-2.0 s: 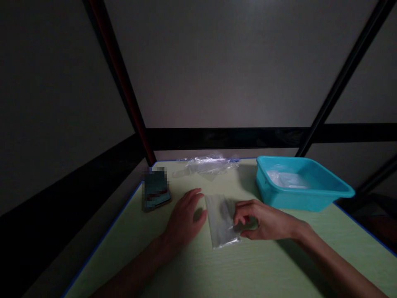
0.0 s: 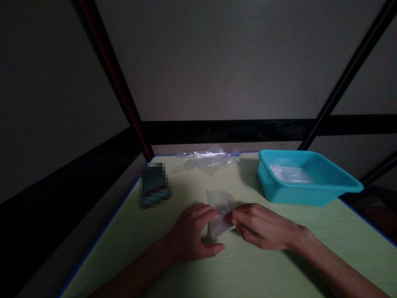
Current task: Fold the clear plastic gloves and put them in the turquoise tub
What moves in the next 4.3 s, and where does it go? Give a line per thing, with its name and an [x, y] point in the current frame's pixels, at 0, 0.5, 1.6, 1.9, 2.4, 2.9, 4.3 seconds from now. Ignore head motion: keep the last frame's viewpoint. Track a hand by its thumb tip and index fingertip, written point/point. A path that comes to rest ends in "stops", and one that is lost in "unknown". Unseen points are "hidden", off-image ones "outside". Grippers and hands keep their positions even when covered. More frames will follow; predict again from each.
clear plastic glove: [221, 214] [221, 209] [221, 200] [215, 200] [213, 201] [217, 206] [220, 199]
left hand: [221, 246]/[221, 219] [214, 221]/[222, 220] [209, 204]/[206, 187] [209, 203]/[207, 187] [207, 202]/[210, 190] [225, 222]/[219, 196] [213, 213]/[218, 203]
right hand: [241, 230]/[235, 231] [238, 232]/[225, 222] [233, 194]/[234, 187] [215, 215]/[215, 190] [219, 213]/[216, 190] [218, 214]/[215, 194] [230, 207]/[225, 210]

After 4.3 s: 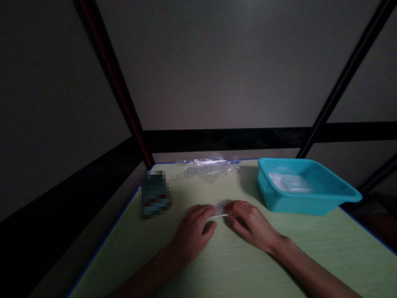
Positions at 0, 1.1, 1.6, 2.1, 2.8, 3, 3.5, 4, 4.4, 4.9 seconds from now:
clear plastic glove: [221, 209] [303, 166] [292, 187] [297, 184] stops
clear plastic glove: [200, 169] [200, 169] [200, 169] [200, 169] [200, 169] [200, 169] [201, 170] [203, 162] [203, 181] [219, 188]
left hand: [213, 223]/[219, 213] [211, 219]/[212, 221] unknown
right hand: [231, 217]/[226, 220] [312, 162]/[311, 165] [300, 196]/[293, 189] [302, 182]/[294, 181] [239, 175]/[238, 177] [219, 172]/[217, 170] [220, 154]/[219, 156] [209, 139]/[211, 143] [210, 163]/[216, 172] [230, 166]/[235, 179]

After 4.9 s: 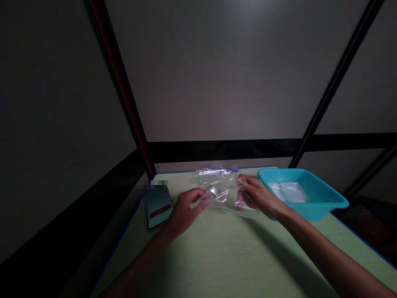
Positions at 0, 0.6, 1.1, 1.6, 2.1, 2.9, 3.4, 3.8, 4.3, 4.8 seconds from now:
clear plastic glove: [222, 197] [211, 238] [211, 236] [211, 226] [217, 233] [223, 241] [226, 250] [222, 246] stops
left hand: [209, 200]/[209, 204] [207, 208]/[208, 215] [199, 202]/[203, 191] [233, 247]/[239, 233] [255, 294]/[256, 253] [260, 292]/[261, 252] [222, 232]/[224, 212] [215, 227]/[216, 209] [214, 226]/[215, 207] [212, 218]/[217, 200]
right hand: [235, 177]/[239, 189] [243, 210]/[243, 200] [253, 221]/[249, 224] [247, 233]/[235, 227] [234, 230]/[221, 230] [236, 218]/[222, 213] [228, 231]/[217, 206] [221, 237]/[214, 212] [233, 234]/[226, 211] [257, 262]/[240, 239]

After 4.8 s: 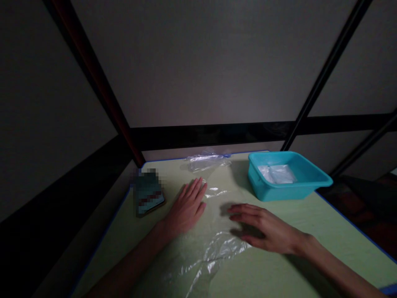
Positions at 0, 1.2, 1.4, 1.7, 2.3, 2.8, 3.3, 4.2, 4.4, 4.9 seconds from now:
clear plastic glove: [210, 228] [201, 233] [204, 232] [206, 233] [209, 238] [207, 238] [207, 235] [211, 235] [215, 240] [212, 239]
left hand: [202, 203]/[207, 185] [223, 272]/[225, 226] [225, 295]/[226, 227] outside/[224, 234] outside/[206, 228] [197, 242]/[204, 214] [200, 240]/[206, 219] [211, 274]/[220, 271] [210, 258]/[222, 252] [202, 229]/[209, 225]
right hand: [242, 239]/[227, 220] [217, 219]/[213, 200] [220, 220]/[218, 198] [220, 221]/[218, 198] outside/[225, 283] [221, 260]/[219, 266] [220, 290]/[220, 297] [239, 264]/[233, 262] [234, 261]/[230, 263] [228, 245]/[227, 249]

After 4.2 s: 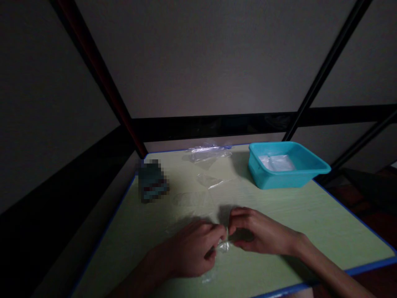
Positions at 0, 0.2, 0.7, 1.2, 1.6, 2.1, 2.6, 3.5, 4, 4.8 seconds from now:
clear plastic glove: [212, 219] [215, 223] [212, 221] [218, 217] [211, 216] [219, 216] [223, 216] [211, 216] stops
left hand: [212, 251]/[221, 249] [211, 238]/[222, 233] [203, 211]/[210, 208] [216, 221]/[217, 196] [203, 180]/[204, 176] [212, 200]/[215, 189] [220, 213]/[221, 192] [223, 193]/[227, 176] [195, 181]/[203, 188] [192, 182]/[202, 187]
right hand: [237, 243]/[232, 241] [233, 241]/[229, 242] [228, 227]/[227, 231] [239, 225]/[237, 229] [231, 209]/[227, 212] [239, 185]/[230, 183] [226, 201]/[219, 183] [235, 284]/[215, 247] [221, 185]/[216, 197] [245, 231]/[247, 238]

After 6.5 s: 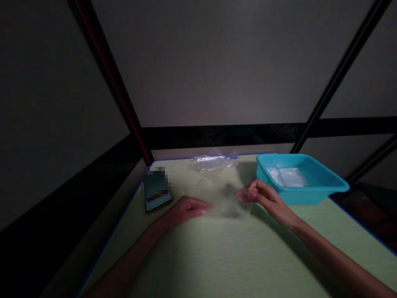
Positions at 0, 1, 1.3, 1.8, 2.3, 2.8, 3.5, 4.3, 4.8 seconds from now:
clear plastic glove: [223, 200] [220, 191] [221, 192] [218, 193] [219, 194] [221, 195] [221, 196] [222, 226] [221, 227]
left hand: [207, 212]/[212, 209] [211, 187]/[208, 192] [207, 187]/[203, 179] [209, 203]/[212, 183] [215, 219]/[215, 196] [206, 212]/[208, 194] [202, 203]/[206, 204] [204, 218]/[204, 196] [203, 189]/[201, 175]
right hand: [250, 192]/[252, 196] [234, 196]/[235, 191] [238, 195]/[242, 184] [227, 219]/[224, 194] [223, 229]/[224, 199] [238, 215]/[236, 213] [243, 204]/[244, 209] [239, 204]/[240, 196] [245, 218]/[245, 217]

